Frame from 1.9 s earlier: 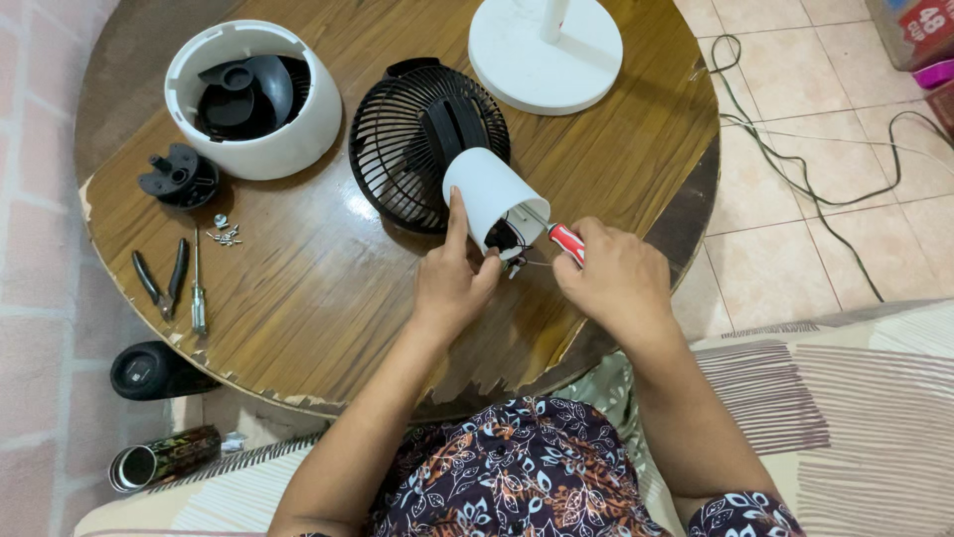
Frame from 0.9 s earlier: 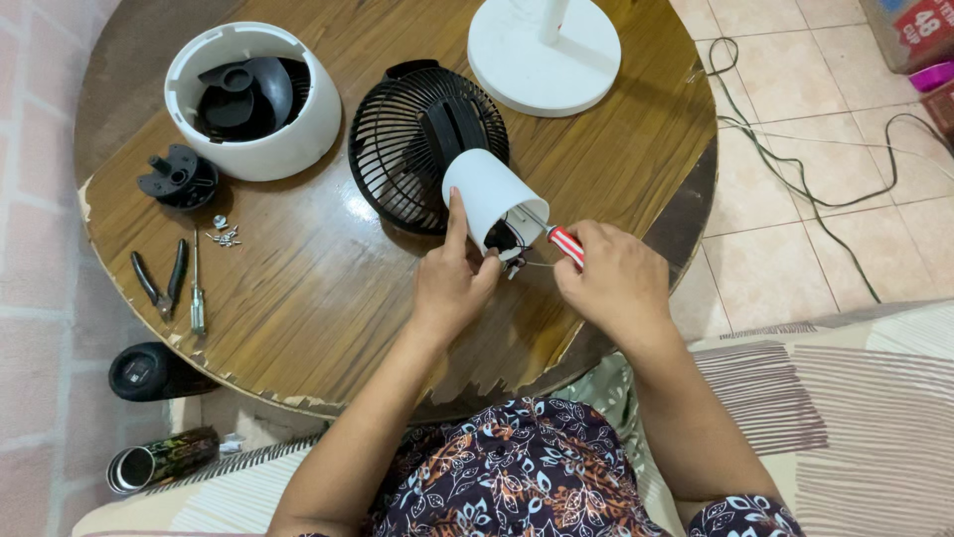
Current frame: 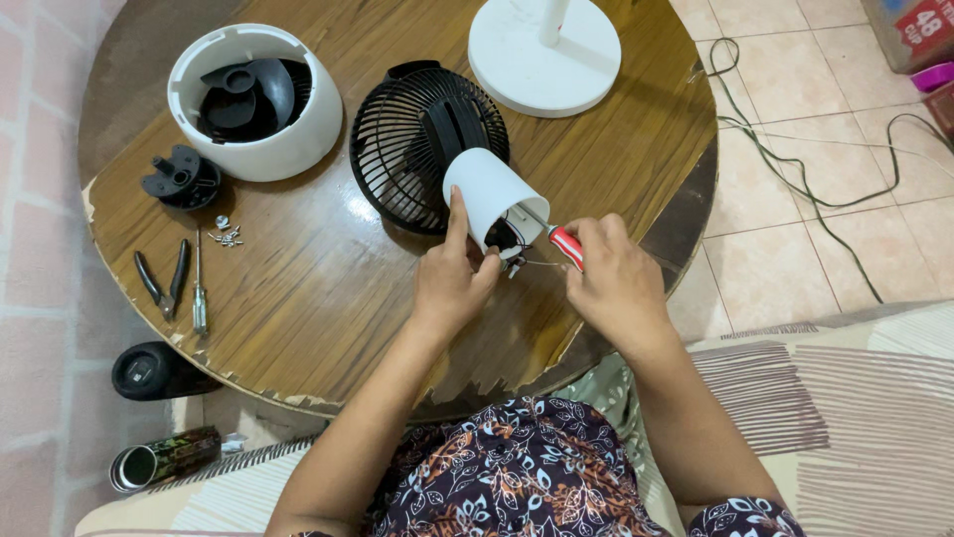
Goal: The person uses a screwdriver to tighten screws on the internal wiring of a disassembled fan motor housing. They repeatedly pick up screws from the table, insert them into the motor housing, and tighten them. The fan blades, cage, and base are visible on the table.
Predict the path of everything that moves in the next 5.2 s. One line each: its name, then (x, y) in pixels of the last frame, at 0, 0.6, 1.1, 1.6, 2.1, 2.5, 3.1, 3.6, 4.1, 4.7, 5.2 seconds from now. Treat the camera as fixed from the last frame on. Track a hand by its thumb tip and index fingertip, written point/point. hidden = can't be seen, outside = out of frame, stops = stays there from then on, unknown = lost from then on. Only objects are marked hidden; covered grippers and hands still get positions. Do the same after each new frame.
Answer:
red and white handled screwdriver: (563, 240) (562, 241) (572, 244) (589, 256) (560, 265) (458, 280) (328, 301) (299, 253) stops
left hand: (493, 255)/(448, 184) (492, 255)/(446, 185) (492, 253)/(447, 184) (496, 255)/(475, 214) (471, 261)/(464, 255) (370, 263)/(377, 264) (214, 287)/(223, 290) (214, 254)/(213, 250) (201, 243)/(187, 222) (193, 240)/(179, 222) (198, 241)/(196, 240)
right hand: (570, 269)/(572, 235) (565, 264)/(568, 231) (584, 265)/(580, 236) (610, 273)/(594, 247) (582, 278)/(562, 255) (486, 298)/(466, 273) (344, 313)/(339, 293) (318, 266)/(303, 246) stops

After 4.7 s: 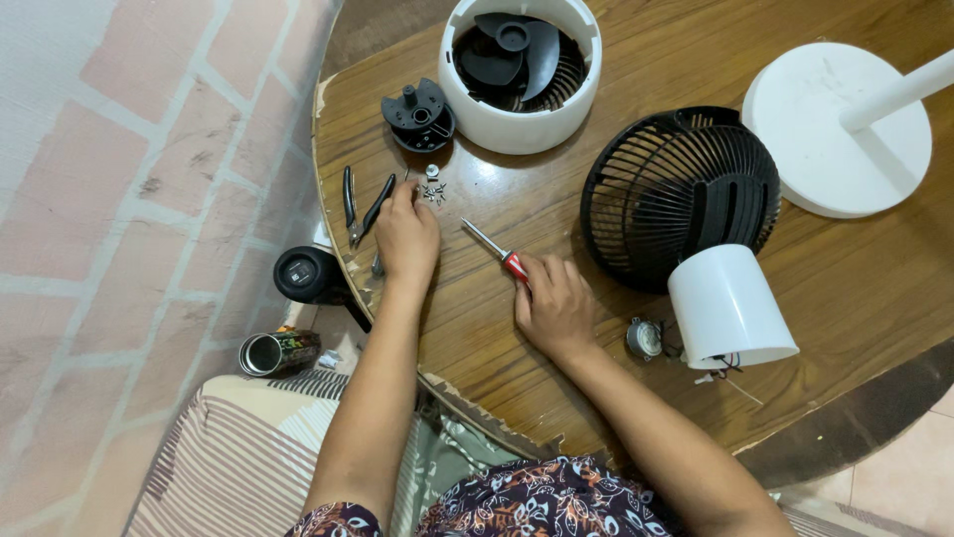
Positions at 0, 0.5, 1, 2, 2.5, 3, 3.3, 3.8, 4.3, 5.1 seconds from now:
red and white handled screwdriver: (513, 264) (514, 267) (545, 324) (732, 442) (759, 449) (793, 453) (825, 461) (840, 447) (824, 430) (813, 420)
white fan motor housing with black cage: (708, 254) (708, 254) (708, 254) (708, 254) (708, 254) (708, 254) (696, 271) (719, 265) stops
small metal screw: hidden hidden (479, 260) (636, 340) (668, 350) (714, 359) (744, 370) (796, 355) hidden hidden
left hand: (418, 201)/(414, 180) (424, 206)/(422, 204) (465, 271)/(473, 256) (631, 350)/(641, 339) (664, 360)/(680, 352) (678, 358)/(678, 326) (709, 394)/(744, 345) (731, 389)/(791, 334) (727, 393)/(789, 335) (742, 397)/(799, 345)
right hand: (522, 282)/(522, 257) (523, 285)/(523, 261) (548, 342)/(555, 314) (733, 457)/(756, 435) (758, 467)/(783, 442) (786, 468)/(810, 439) (820, 483)/(836, 449) (841, 471)/(862, 438) (825, 457)/(838, 416) (811, 444)/(827, 407)

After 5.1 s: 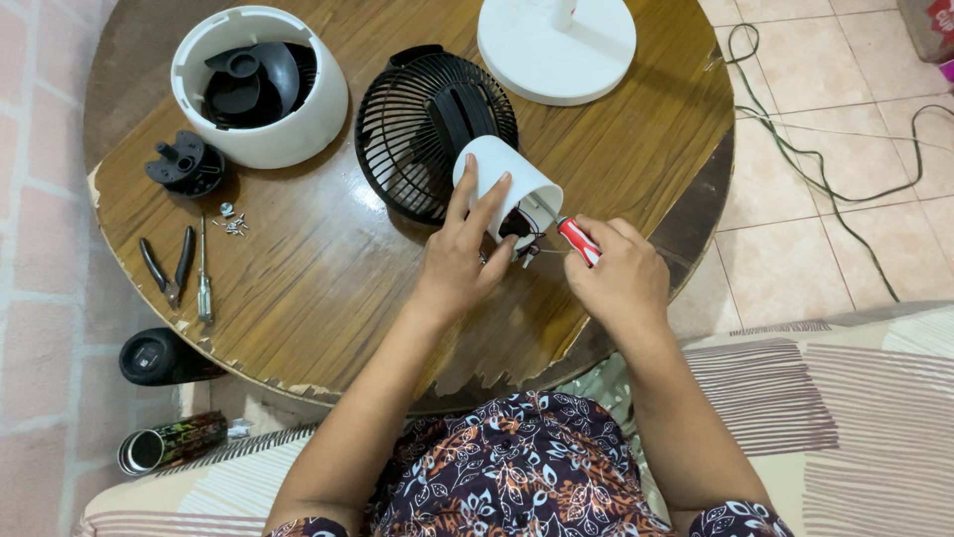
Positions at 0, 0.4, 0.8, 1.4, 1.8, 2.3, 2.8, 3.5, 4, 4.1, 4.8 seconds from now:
left hand: (511, 242)/(507, 176) (503, 244)/(505, 178) (502, 246)/(503, 181) (501, 245)/(503, 181) (500, 244)/(501, 182) (499, 245)/(503, 182) (497, 247)/(503, 183) stops
right hand: (577, 252)/(579, 220) (574, 253)/(585, 235) (574, 234)/(580, 209) (576, 232)/(582, 211) (571, 243)/(583, 222) (563, 248)/(587, 215) (577, 226)/(576, 215) (570, 234)/(573, 215) (570, 233)/(576, 227) (569, 228)/(573, 213) (568, 236)/(574, 227)

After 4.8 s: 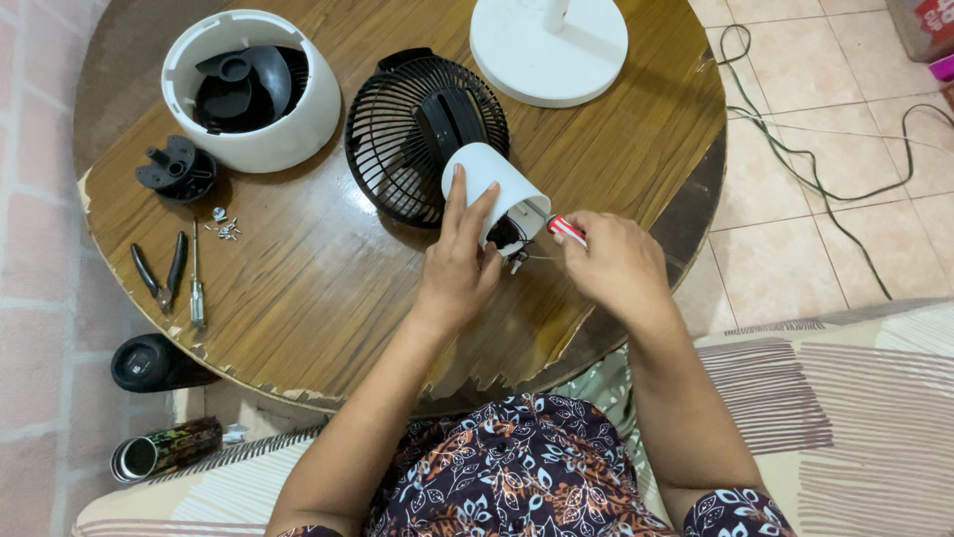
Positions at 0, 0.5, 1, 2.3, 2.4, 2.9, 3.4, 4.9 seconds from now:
red and white handled screwdriver: (562, 228) (560, 233) (561, 232) (545, 240) (546, 239) (554, 233) (541, 235) (552, 243)
right hand: (564, 238)/(570, 229) (566, 252)/(564, 228) (560, 243)/(562, 221) (562, 276)/(545, 217) (557, 270)/(549, 234) (567, 255)/(562, 233) (556, 277)/(542, 231) (560, 264)/(552, 220)

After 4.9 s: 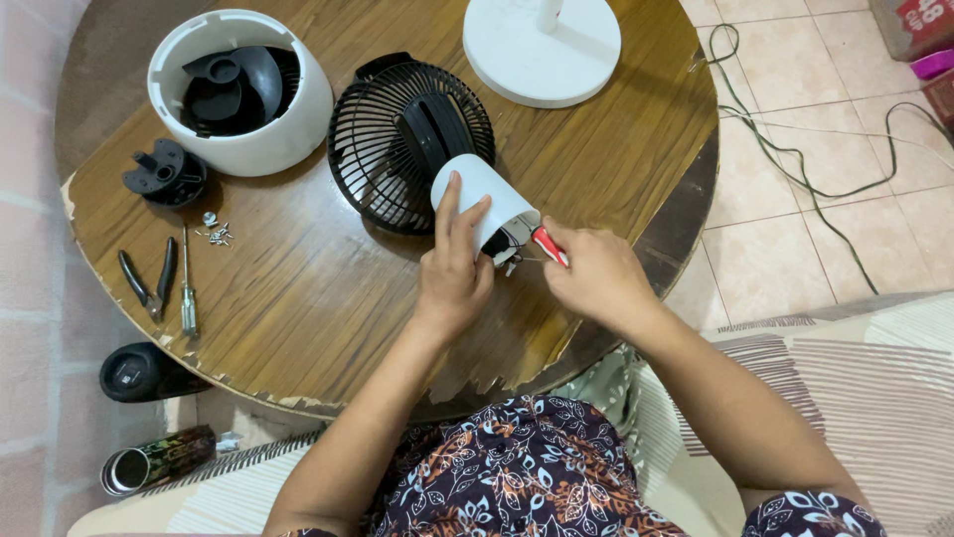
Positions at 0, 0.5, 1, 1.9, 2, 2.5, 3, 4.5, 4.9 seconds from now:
red and white handled screwdriver: (547, 243) (549, 243) (592, 264) (583, 200) stops
white fan motor housing with black cage: (453, 173) (452, 173) (454, 172) (441, 170) (440, 168) (433, 153) (434, 140) (425, 129) (425, 129)
left hand: (475, 257)/(482, 200) (479, 256)/(482, 195) (474, 253)/(482, 195) (446, 243)/(424, 192) (447, 244)/(421, 192) (428, 232)/(402, 175) (427, 222)/(395, 163) (394, 243)/(379, 214) (303, 274)/(298, 260)
right hand: (555, 264)/(546, 220) (546, 272)/(548, 220) (612, 287)/(588, 261) (579, 214)/(592, 189) (579, 213)/(594, 189) (483, 246)/(491, 191) (468, 218)/(474, 177) (482, 213)/(485, 218) (417, 253)/(431, 259)

